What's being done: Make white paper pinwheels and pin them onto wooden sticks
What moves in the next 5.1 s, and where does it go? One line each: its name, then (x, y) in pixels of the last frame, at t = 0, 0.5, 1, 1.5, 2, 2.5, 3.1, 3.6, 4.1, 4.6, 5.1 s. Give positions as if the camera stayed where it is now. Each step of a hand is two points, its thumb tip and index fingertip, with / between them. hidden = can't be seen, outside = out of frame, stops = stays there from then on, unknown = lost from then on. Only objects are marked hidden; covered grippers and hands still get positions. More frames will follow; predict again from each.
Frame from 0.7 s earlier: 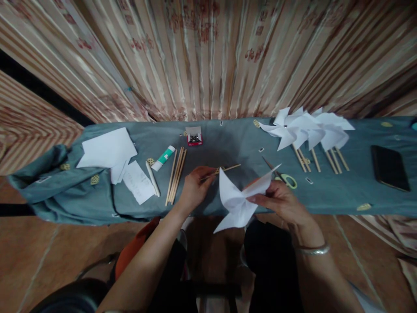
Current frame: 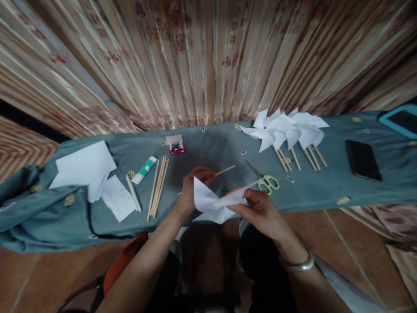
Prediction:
white paper pinwheel: (220, 203) (228, 189) (231, 188) (231, 189) (235, 186) (228, 185) (220, 199) (219, 204) stops
wooden stick: (208, 178) (217, 187) (219, 191) (219, 194) (215, 210) (210, 227) (208, 243) (212, 247) (218, 248) stops
left hand: (213, 177)/(216, 177) (224, 190)/(220, 185) (225, 194)/(222, 186) (224, 195)/(220, 188) (223, 194)/(222, 192) (226, 210)/(225, 203) (220, 225)/(219, 220) (221, 229)/(222, 230) (222, 231)/(228, 237) stops
right hand: (227, 206)/(225, 203) (242, 191)/(238, 190) (248, 190)/(242, 187) (247, 190)/(241, 186) (243, 187)/(241, 184) (229, 187)/(229, 185) (220, 201)/(226, 199) (222, 205)/(226, 200) stops

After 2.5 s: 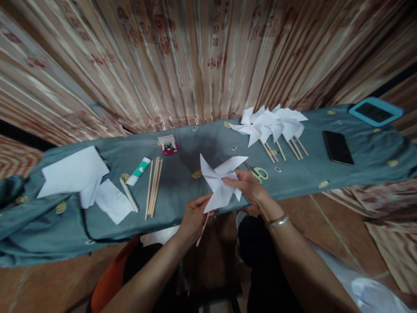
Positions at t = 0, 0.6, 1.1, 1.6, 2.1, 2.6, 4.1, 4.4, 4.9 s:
white paper pinwheel: (220, 179) (214, 194) (214, 199) stops
wooden stick: (207, 219) (206, 235) (210, 239) (216, 239) (218, 239) (218, 240) (218, 241) (220, 240) (210, 240)
left hand: (220, 201)/(219, 196) (216, 216)/(214, 212) (217, 221)/(218, 222) (218, 223)/(224, 228) (220, 223)/(225, 228) (221, 223)/(224, 229) (224, 236)/(227, 245) (226, 237)/(230, 245) (216, 237)/(220, 245)
right hand: (221, 181)/(221, 179) (214, 196)/(220, 193) (216, 199)/(220, 194) (216, 202)/(218, 191) (216, 200)/(219, 191) (214, 200)/(220, 192) stops

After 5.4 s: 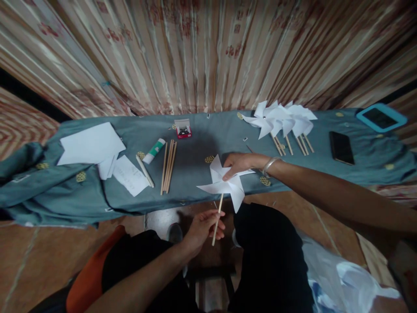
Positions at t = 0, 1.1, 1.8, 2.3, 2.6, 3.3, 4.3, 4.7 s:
white paper pinwheel: (225, 180) (221, 137) (236, 133) (232, 132) (230, 131) (221, 129) (228, 132) (228, 131)
wooden stick: (219, 214) (220, 171) (226, 163) (224, 163) (223, 167) (219, 164) (222, 164) (223, 163)
left hand: (224, 212)/(225, 215) (225, 172)/(224, 173) (227, 167)/(231, 166) (224, 168)/(227, 164) (225, 168)/(228, 167) (223, 166)/(223, 161) (225, 169)/(226, 165) (226, 168)/(226, 165)
right hand: (223, 182)/(233, 177) (258, 131)/(248, 137) (256, 135)/(250, 141) (248, 141)/(247, 145) (245, 142)/(243, 146) (252, 138)/(247, 150) (249, 139)/(244, 145) (246, 141)/(241, 148)

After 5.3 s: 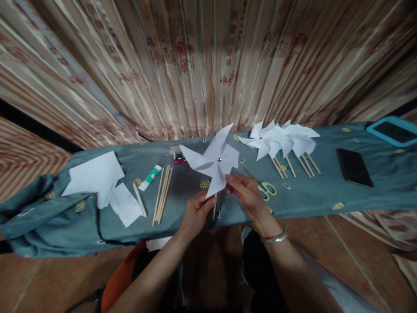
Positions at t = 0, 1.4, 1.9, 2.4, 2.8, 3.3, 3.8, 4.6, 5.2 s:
right hand: (226, 177)/(227, 188) (249, 167)/(246, 176) (241, 170)/(239, 178) (233, 174)/(231, 181) (229, 177)/(225, 185) (225, 179)/(222, 187) (223, 179)/(220, 188) (264, 163)/(261, 170) (249, 168)/(246, 174)

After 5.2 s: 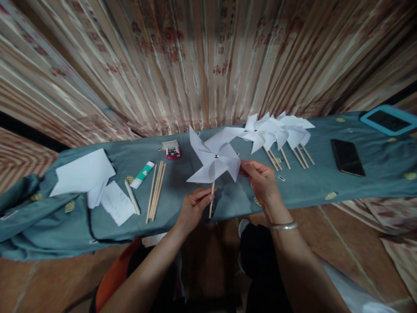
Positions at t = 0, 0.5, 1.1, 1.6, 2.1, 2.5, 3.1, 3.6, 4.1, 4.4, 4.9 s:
white paper pinwheel: (216, 156) (214, 155) (215, 155) (218, 156) (217, 156) (217, 155) (217, 155) (218, 154) (219, 152) (209, 144) (207, 137)
wooden stick: (212, 190) (212, 188) (212, 188) (213, 188) (213, 188) (213, 188) (213, 195) (215, 188) (217, 186) (214, 177) (217, 171)
left hand: (216, 196)/(216, 190) (214, 195)/(215, 189) (215, 195)/(216, 188) (216, 196)/(217, 189) (216, 195)/(218, 189) (216, 195)/(218, 190) (216, 195)/(218, 192) (219, 194)/(221, 189) (221, 193)/(221, 187) (218, 183)/(217, 178) (224, 175)/(220, 170)
right hand: (241, 162)/(240, 167) (241, 161)/(238, 175) (241, 161)/(237, 172) (239, 162)/(236, 172) (234, 165)/(233, 172) (233, 166)/(233, 174) (231, 168)/(232, 178) (223, 171)/(222, 182) (219, 175)/(219, 185) (215, 182)/(218, 188) (218, 189)/(220, 194)

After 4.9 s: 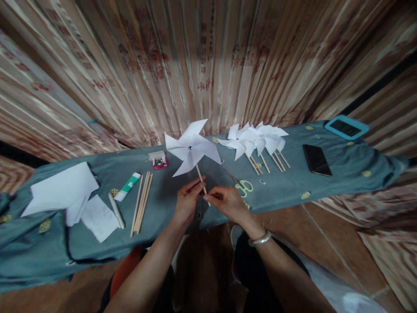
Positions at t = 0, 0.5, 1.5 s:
white paper pinwheel: (190, 148) (210, 143) (231, 141)
wooden stick: (201, 179) (218, 175) (241, 164)
left hand: (207, 183)/(204, 177) (217, 189)/(211, 180) (219, 207)/(214, 193)
right hand: (203, 196)/(205, 201) (220, 192)/(220, 197) (243, 170)/(247, 170)

